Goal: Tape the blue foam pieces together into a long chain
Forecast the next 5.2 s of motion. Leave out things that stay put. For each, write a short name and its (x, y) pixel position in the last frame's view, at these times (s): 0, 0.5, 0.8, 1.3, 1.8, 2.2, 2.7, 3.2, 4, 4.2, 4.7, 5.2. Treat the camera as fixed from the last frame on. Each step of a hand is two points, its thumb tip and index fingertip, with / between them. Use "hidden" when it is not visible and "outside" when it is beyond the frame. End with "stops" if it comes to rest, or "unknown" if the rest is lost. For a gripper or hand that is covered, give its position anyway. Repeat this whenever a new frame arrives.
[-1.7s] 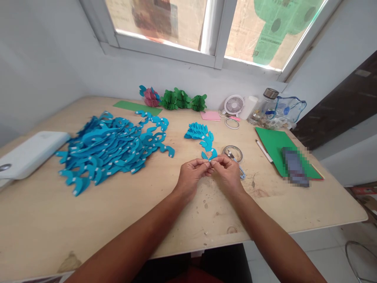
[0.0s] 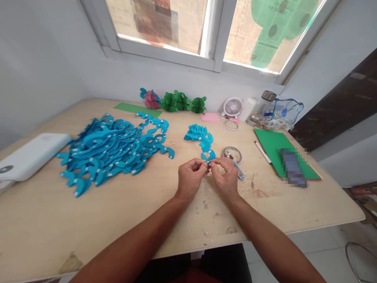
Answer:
blue curved foam piece: (209, 157) (208, 158) (210, 159) (209, 158) (206, 156) (202, 156) (200, 156) (207, 160) (211, 163) stops
small snips with light blue handles: (237, 167) (237, 167) (237, 167) (237, 167) (237, 167) (237, 167) (237, 167) (237, 167) (237, 167) (232, 163) (230, 161) (229, 158)
left hand: (209, 165)/(209, 166) (210, 164)/(209, 165) (211, 167)/(210, 168) (211, 164)/(208, 167) (208, 160)/(203, 152) (204, 159)/(203, 155) (204, 160)/(202, 160) (213, 168)/(210, 167) (214, 169)/(211, 174) stops
right hand: (213, 164)/(209, 166) (219, 161)/(220, 155) (213, 163)/(213, 166) (215, 161)/(212, 166) (210, 165)/(211, 171) (207, 168)/(209, 174) (210, 165)/(207, 170) (228, 155)/(225, 156) (234, 154)/(231, 155) (236, 154)/(233, 153) (231, 155)/(229, 156) (230, 156)/(229, 158)

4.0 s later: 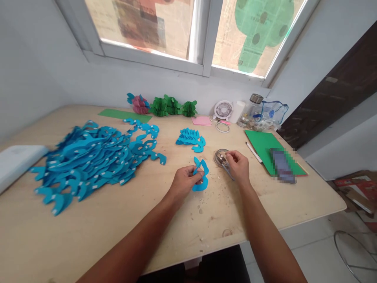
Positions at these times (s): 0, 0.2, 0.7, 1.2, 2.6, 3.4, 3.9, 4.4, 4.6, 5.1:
small snips with light blue handles: (224, 165) (224, 164) (222, 163) (220, 161) hidden (233, 176) stops
left hand: (207, 172)/(204, 177) (206, 172)/(204, 177) (207, 172)/(204, 177) (206, 172)/(203, 176) (201, 167)/(202, 165) (204, 169)/(203, 168) (204, 168)/(203, 168) (204, 168)/(203, 168) (203, 167)/(202, 169) (199, 168)/(199, 171)
right hand: (226, 156)/(223, 157) (228, 156)/(225, 155) (224, 157)/(221, 158) (223, 158)/(221, 160) (204, 173)/(204, 174) (204, 168)/(204, 169) (205, 166)/(203, 169) (204, 167)/(202, 169) (204, 168)/(201, 169) (202, 170)/(197, 169)

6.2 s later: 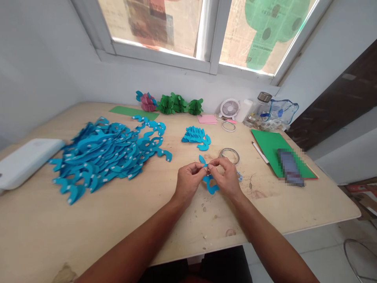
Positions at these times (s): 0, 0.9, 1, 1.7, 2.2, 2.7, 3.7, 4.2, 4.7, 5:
small snips with light blue handles: (240, 177) (226, 164) (226, 163) stops
right hand: (211, 166)/(210, 169) (230, 159)/(227, 157) (229, 160)/(225, 159) (226, 161)/(221, 161) (226, 162)/(222, 161) (225, 162)/(222, 162) stops

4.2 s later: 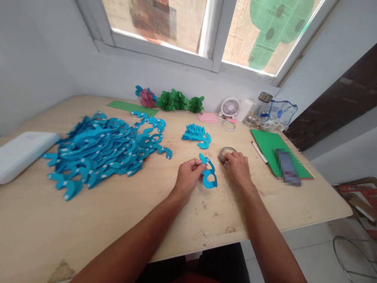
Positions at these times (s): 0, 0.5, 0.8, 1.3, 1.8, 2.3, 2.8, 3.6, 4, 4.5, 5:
blue curved foam piece: (207, 163) (207, 163) (207, 162) (205, 161) (205, 161) (204, 161) (204, 160) (201, 160) (198, 157) (205, 159) (204, 158)
small snips with light blue handles: (224, 162) (224, 162) (223, 161) (224, 160) (224, 160) (223, 159) (223, 159) (232, 169) (238, 175) stops
left hand: (209, 164)/(206, 167) (208, 164)/(206, 167) (208, 164)/(206, 166) (207, 162)/(205, 165) (206, 162)/(205, 164) (205, 161)/(204, 163) (204, 160)/(203, 163) (200, 160)/(200, 160) (196, 158)/(197, 158) (206, 163)/(205, 162) (206, 165)/(206, 166)
right hand: (227, 161)/(224, 162) (225, 160)/(225, 161) (225, 159)/(225, 161) (227, 157)/(227, 161) (225, 160)/(225, 161) (227, 159)/(226, 162) (227, 158)/(226, 160) (212, 157)/(211, 160) (204, 166)/(203, 167) (210, 161)/(209, 164) (212, 162)/(209, 163)

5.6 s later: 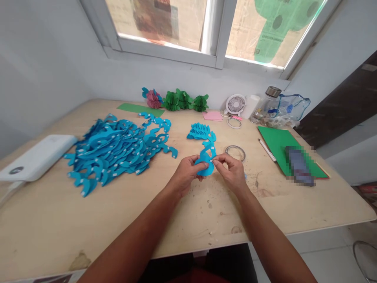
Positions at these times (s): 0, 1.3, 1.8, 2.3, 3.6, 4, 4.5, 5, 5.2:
left hand: (211, 165)/(210, 164) (212, 163)/(208, 167) (211, 163)/(207, 167) (210, 162)/(205, 167) (212, 162)/(207, 169) (210, 163)/(208, 170) (212, 161)/(208, 168) (208, 155)/(210, 159) (211, 159)/(208, 165)
right hand: (216, 162)/(213, 164) (216, 162)/(211, 163) (214, 164)/(211, 165) (214, 164)/(211, 166) (215, 161)/(213, 167) (212, 164)/(213, 167) (215, 162)/(214, 165) (213, 163)/(215, 168) (211, 165)/(214, 172)

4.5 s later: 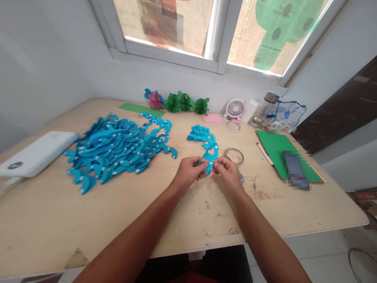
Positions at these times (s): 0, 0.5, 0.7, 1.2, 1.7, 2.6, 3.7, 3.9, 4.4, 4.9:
blue curved foam piece: (211, 159) (212, 161) (208, 165) (205, 163) (159, 152) hidden hidden hidden hidden hidden
blue curved foam piece: hidden hidden hidden (202, 176) (202, 176) (218, 166) (210, 166) (206, 162) (203, 167) (205, 169)
small snips with light blue handles: (242, 176) (242, 176) (242, 176) (242, 176) (242, 176) (242, 176) (242, 176) (242, 176) (230, 163) (239, 159)
left hand: (212, 162)/(208, 169) (208, 156)/(210, 160) (210, 160)/(207, 166) (208, 159)/(205, 165) (160, 140)/(159, 140) (203, 177)/(202, 174) (208, 157)/(207, 160) (204, 155)/(205, 159) (205, 156)/(201, 150) (208, 159)/(205, 154)
right hand: (214, 164)/(213, 167) (213, 164)/(214, 169) (210, 166)/(213, 173) (203, 172)/(208, 179) (230, 156)/(225, 160) (254, 152)/(246, 153) (212, 166)/(210, 172) (227, 159)/(224, 161) (235, 165)/(236, 163) (237, 167)/(237, 161)

